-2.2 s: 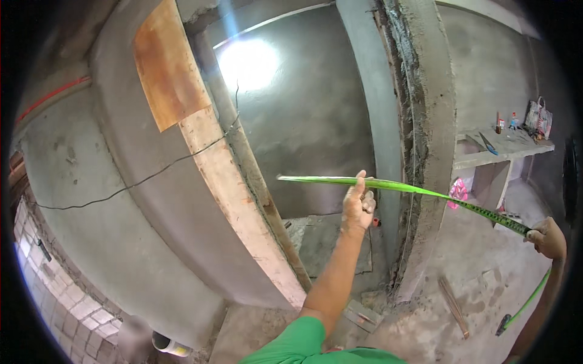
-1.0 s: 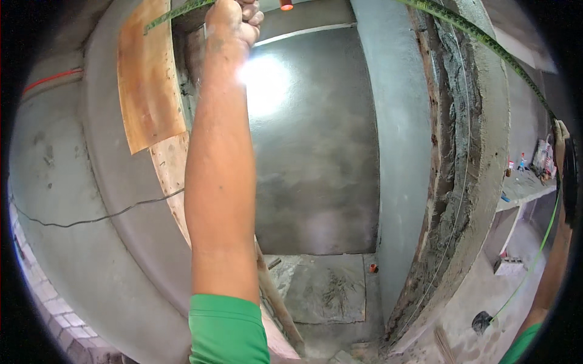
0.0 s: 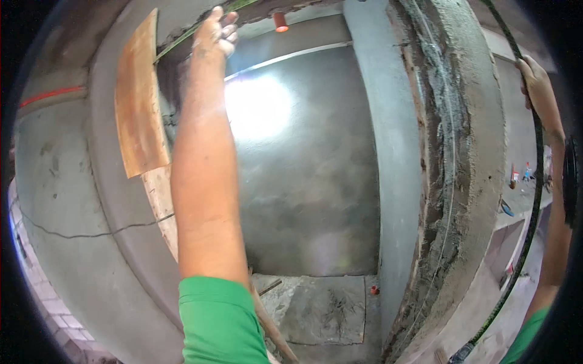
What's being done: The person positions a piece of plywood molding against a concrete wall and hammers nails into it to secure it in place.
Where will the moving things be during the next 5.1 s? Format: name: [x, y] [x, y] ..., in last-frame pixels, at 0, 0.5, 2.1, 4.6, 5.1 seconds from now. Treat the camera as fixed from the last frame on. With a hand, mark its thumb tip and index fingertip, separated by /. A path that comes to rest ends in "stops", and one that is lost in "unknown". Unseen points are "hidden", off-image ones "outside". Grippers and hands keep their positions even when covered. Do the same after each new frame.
green tape measure: [501, 23] [485, 26] [459, 10] hidden hidden
left hand: [215, 7]/[222, 12] [203, 12]/[209, 18] [205, 19]/[209, 28] [111, 129]/[112, 136] [112, 128]/[113, 132]
right hand: [518, 58]/[516, 61] [499, 50]/[499, 56] [499, 62]/[495, 61] unknown

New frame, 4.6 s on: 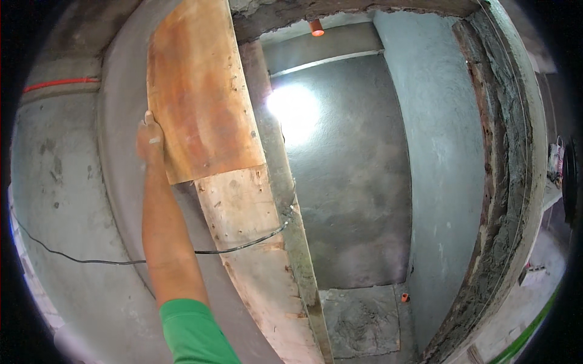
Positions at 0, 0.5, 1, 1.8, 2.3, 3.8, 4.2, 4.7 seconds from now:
green tape measure: hidden hidden [531, 307] [507, 235] [393, 144] [430, 164] [449, 327] outside
left hand: [150, 112]/[147, 123] [149, 112]/[147, 120] [116, 87]/[124, 88] [140, 183]/[147, 181] [156, 89]/[158, 86] [159, 85]/[162, 83] unknown

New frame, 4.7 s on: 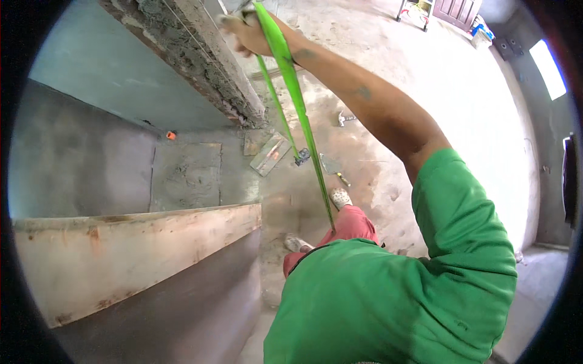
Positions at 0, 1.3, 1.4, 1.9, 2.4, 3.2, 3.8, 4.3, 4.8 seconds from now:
green tape measure: [284, 64] [298, 174] [297, 176] [299, 195] [287, 193] stops
claw hammer: [346, 119] [346, 119] [346, 119] [349, 115] [354, 128] [347, 130] [330, 136] [67, 235] hidden
right hand: [221, 25]/[230, 39] [301, 166]/[289, 159] [308, 160]/[295, 152] [357, 113]/[356, 112] [360, 129]/[359, 123] [387, 134]/[389, 135] [332, 144]/[325, 137] [137, 310]/[79, 245] unknown

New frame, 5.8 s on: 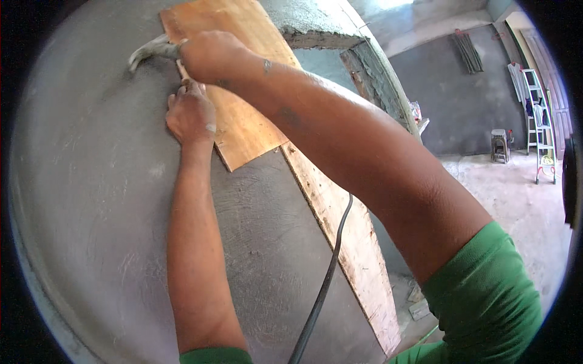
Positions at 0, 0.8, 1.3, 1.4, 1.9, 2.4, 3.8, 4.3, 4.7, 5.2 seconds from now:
claw hammer: [173, 51] [168, 46] [157, 62] [177, 48] [382, 27] [488, 264] [225, 19] [148, 34] [149, 28] [166, 25]
left hand: [196, 90]/[191, 93] [193, 87]/[187, 89] [193, 89]/[185, 90] [196, 87]/[186, 86] [190, 87]/[176, 82] [178, 96]/[158, 91] [201, 94]/[183, 88] [204, 93]/[184, 90] [203, 92]/[185, 90] [203, 91]/[182, 86]
right hand: [187, 65]/[188, 61] [184, 60]/[187, 57] [185, 66]/[187, 63] [193, 59]/[195, 57] [387, 42]/[379, 27] [483, 261]/[483, 265] [244, 22]/[242, 19] [194, 16]/[195, 15] [198, 15]/[197, 17] [203, 16]/[201, 16]

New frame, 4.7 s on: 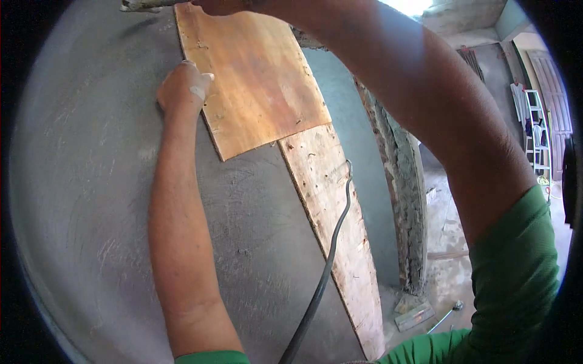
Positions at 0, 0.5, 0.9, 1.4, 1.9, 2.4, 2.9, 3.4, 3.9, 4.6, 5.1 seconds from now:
claw hammer: [164, 3] [181, 2] outside [428, 62] [465, 240] [447, 190] [368, 72] [291, 26] [207, 0] [161, 19] [259, 10]
left hand: [208, 76]/[191, 73] [209, 75]/[188, 69] [211, 74]/[193, 69] [199, 77]/[185, 66] [179, 87]/[159, 82] [180, 86]/[161, 79] [194, 87]/[172, 78] [207, 81]/[189, 69] [209, 78]/[193, 68] [205, 80]/[187, 70] [207, 78]/[187, 66]
right hand: outside outside outside [423, 65]/[417, 48] [468, 248]/[466, 249] [466, 279]/[466, 283] [383, 88]/[374, 65] [192, 0]/[193, 1] [234, 3]/[230, 5] [200, 11]/[199, 11] [251, 21]/[246, 16]

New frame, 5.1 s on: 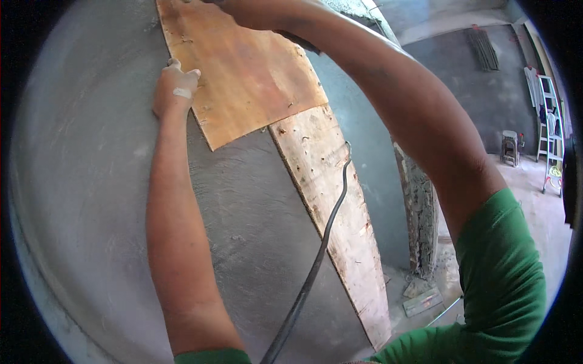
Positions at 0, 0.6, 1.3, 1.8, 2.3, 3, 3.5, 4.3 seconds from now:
claw hammer: [223, 5] [225, 28] [224, 28] [290, 70] [238, 42] [282, 57] [303, 54] [263, 31]
left hand: [185, 78]/[165, 69] [213, 311]/[200, 306] outside outside outside [241, 335]/[245, 336] [203, 198]/[209, 202] [219, 44]/[214, 48]
right hand: [217, 17]/[212, 13] [235, 49]/[233, 42] [228, 52]/[223, 46] [241, 31]/[238, 38] [234, 35]/[227, 38] [248, 34]/[242, 34] [260, 28]/[259, 34] [261, 28]/[258, 32]

